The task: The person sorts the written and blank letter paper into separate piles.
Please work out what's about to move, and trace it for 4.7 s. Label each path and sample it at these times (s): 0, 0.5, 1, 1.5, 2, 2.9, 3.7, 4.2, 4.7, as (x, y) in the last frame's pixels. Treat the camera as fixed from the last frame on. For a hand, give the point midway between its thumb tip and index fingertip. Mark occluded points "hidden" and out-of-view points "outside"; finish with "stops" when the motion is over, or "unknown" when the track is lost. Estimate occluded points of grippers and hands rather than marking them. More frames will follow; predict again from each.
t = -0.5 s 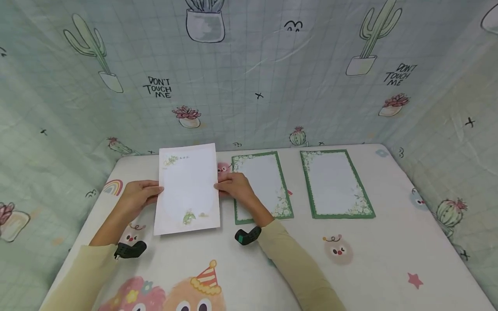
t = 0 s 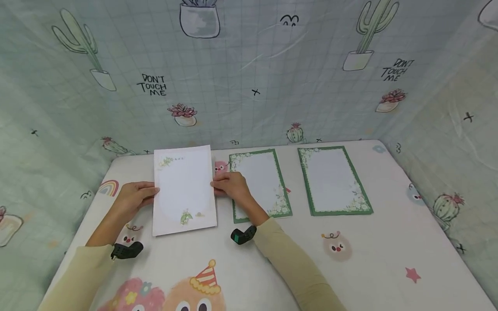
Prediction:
left hand: (155, 187) (156, 187) (158, 187) (160, 186) (161, 187) (159, 186) (192, 186) (220, 184) (225, 184)
right hand: (210, 183) (209, 181) (210, 182) (211, 184) (212, 185) (213, 182) (267, 167) (287, 173) (284, 176)

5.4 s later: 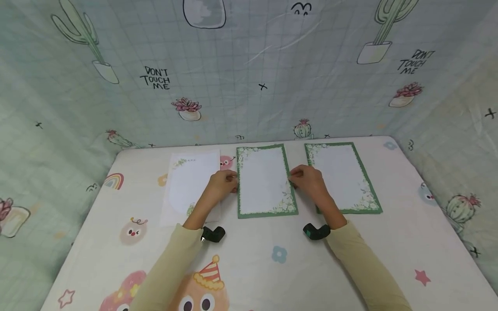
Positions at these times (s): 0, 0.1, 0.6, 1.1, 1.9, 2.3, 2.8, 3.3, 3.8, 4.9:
green-bordered letter paper: (265, 180) (265, 180) (264, 179) (264, 180) (265, 171) (264, 171) (272, 170) (279, 172) (286, 173) (304, 166)
left hand: (236, 178) (236, 178) (239, 177) (236, 178) (235, 175) (235, 174) (242, 172) (250, 173) (257, 175) (275, 167)
right hand: (289, 176) (289, 176) (286, 175) (287, 175) (290, 172) (290, 172) (298, 172) (306, 172) (314, 174) (332, 168)

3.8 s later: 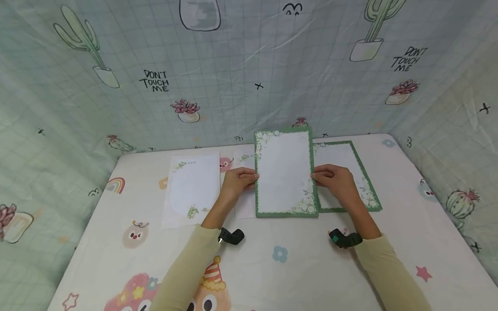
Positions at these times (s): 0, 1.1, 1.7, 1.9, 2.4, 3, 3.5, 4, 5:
green-bordered letter paper: (285, 172) (303, 165) (312, 163) (317, 163) (327, 165) (342, 169) (345, 172) stops
left hand: (256, 175) (273, 167) (283, 165) (287, 165) (299, 170) (312, 175) (316, 175) (319, 175) (319, 171)
right hand: (312, 172) (331, 166) (342, 165) (346, 165) (358, 164) (372, 166) stops

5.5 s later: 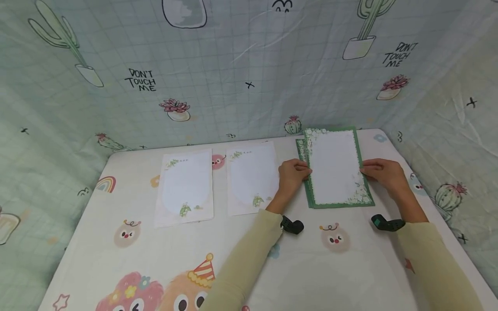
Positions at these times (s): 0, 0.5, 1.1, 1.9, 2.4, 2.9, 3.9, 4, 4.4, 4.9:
left hand: (309, 167) (307, 168) (304, 169) (249, 171) (226, 177) (226, 178) (231, 174) stops
right hand: (361, 166) (358, 166) (359, 167) (317, 174) (287, 182) (282, 177) stops

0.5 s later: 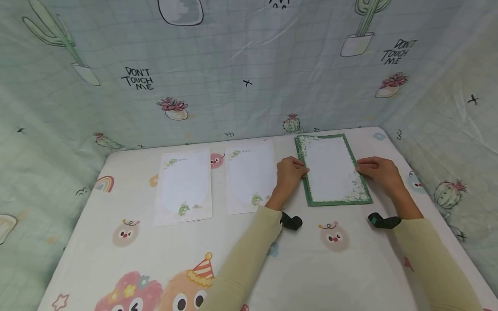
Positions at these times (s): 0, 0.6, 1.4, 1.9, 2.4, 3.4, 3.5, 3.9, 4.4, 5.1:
left hand: (306, 167) (303, 168) (247, 170) (224, 176) stops
right hand: (357, 165) (358, 165) (315, 173) (286, 181) (281, 176) stops

